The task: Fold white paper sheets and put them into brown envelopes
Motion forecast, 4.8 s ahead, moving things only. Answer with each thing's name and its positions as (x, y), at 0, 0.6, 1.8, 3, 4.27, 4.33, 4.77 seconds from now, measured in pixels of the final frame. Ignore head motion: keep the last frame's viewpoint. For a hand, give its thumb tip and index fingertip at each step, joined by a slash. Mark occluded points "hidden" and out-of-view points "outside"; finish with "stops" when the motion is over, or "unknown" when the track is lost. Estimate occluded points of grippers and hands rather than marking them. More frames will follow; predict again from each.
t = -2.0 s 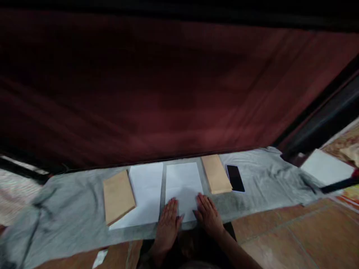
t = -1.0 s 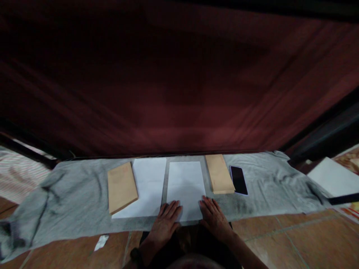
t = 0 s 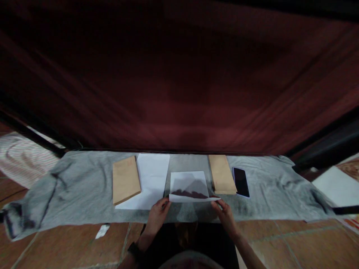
left hand: (169, 202)/(172, 202) (169, 194)/(171, 194) (189, 185)/(189, 175) (186, 199)/(188, 187) (183, 208)/(183, 194) (182, 209)/(182, 194) unknown
right hand: (212, 203)/(209, 199) (206, 192)/(210, 180) (192, 184)/(189, 175) (190, 195)/(191, 184) (198, 209)/(200, 195) (199, 209)/(202, 196) (203, 191)/(206, 183)

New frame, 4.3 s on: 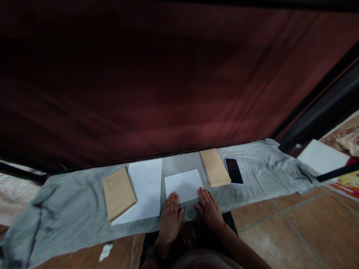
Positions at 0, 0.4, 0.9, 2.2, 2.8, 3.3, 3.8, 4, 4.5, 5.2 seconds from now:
white paper sheet: (184, 186) (183, 187) (182, 184) (188, 187) (176, 189) (179, 189) (185, 188) stops
right hand: (198, 206)/(198, 193) (199, 187)/(201, 179) (198, 179)/(197, 183) (195, 207)/(188, 198) (179, 213)/(172, 203) (201, 186)/(203, 178) unknown

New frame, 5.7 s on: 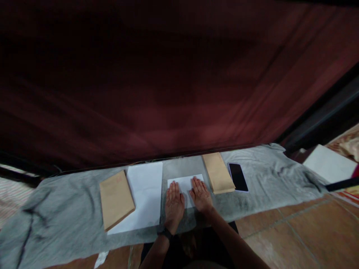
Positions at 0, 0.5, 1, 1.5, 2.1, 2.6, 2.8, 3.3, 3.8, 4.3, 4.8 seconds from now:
left hand: (180, 196)/(177, 184) (181, 199)/(177, 187) (184, 212)/(180, 198) (181, 218)/(177, 203) (181, 221)/(179, 206) (185, 196)/(187, 183) (184, 190)/(185, 179) (178, 192)/(173, 180) (182, 194)/(182, 182) (181, 196)/(175, 185) (178, 206)/(174, 194)
right hand: (192, 191)/(192, 180) (198, 199)/(198, 187) (196, 210)/(197, 195) (205, 214)/(206, 199) (201, 215)/(202, 200) (190, 192)/(188, 182) (188, 188)/(186, 179) (193, 186)/(196, 176) (188, 190)/(187, 181) (193, 189)/(196, 179) (193, 189)/(196, 179)

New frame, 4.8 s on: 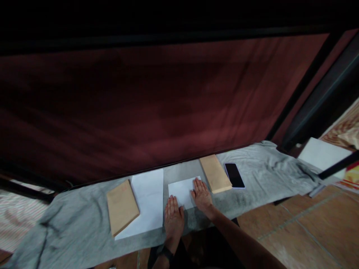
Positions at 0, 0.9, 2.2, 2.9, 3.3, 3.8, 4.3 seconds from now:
left hand: (179, 208)/(175, 197) (182, 210)/(174, 200) (184, 193)/(177, 184) (178, 209)/(172, 199) (174, 209)/(171, 200) (174, 207)/(167, 198) (174, 207)/(171, 200)
right hand: (192, 190)/(194, 181) (201, 209)/(204, 195) (190, 188)/(192, 178) (190, 198)/(189, 187) (193, 204)/(192, 192) (194, 204)/(194, 192) (204, 212)/(207, 198)

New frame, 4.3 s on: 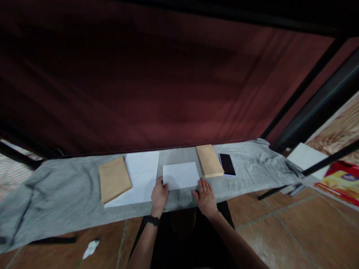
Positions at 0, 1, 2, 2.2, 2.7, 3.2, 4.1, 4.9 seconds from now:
white paper sheet: (181, 176) (181, 178) (179, 178) (180, 179) (180, 179) (180, 179) (195, 153) (178, 181)
left hand: (166, 185)/(164, 179) (167, 182)/(163, 172) (174, 183)/(170, 173) (175, 181)/(169, 173) (175, 181)/(171, 171) (174, 195)/(167, 185) (180, 182)/(176, 173) (167, 189)/(169, 183)
right hand: (194, 192)/(199, 181) (193, 188)/(187, 191) (184, 179)/(188, 168) (187, 181)/(190, 170) (188, 182)/(192, 171) (196, 184)/(198, 175) (198, 168)/(196, 168) (183, 186)/(180, 179)

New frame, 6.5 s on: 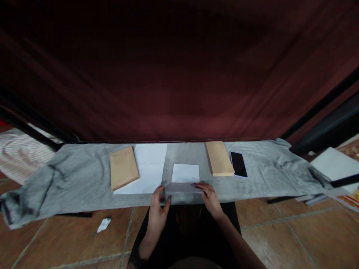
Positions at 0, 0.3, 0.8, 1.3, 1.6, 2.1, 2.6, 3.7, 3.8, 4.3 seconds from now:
white paper sheet: (185, 181) (186, 177) stops
left hand: (169, 199)/(165, 190) (174, 185)/(174, 185) (174, 180)/(173, 174) (174, 180)/(173, 173) (173, 180)/(172, 173) (191, 174)/(189, 166) (183, 176)/(180, 166) (189, 183)/(187, 172) (193, 187)/(190, 175) (187, 187)/(181, 175)
right hand: (202, 192)/(195, 188) (200, 184)/(198, 184) (200, 179)/(199, 173) (198, 178)/(197, 171) (185, 179)/(185, 169) (190, 181)/(188, 169) (193, 176)/(196, 167) (193, 186)/(190, 175) (193, 187)/(190, 176) (198, 188)/(197, 177)

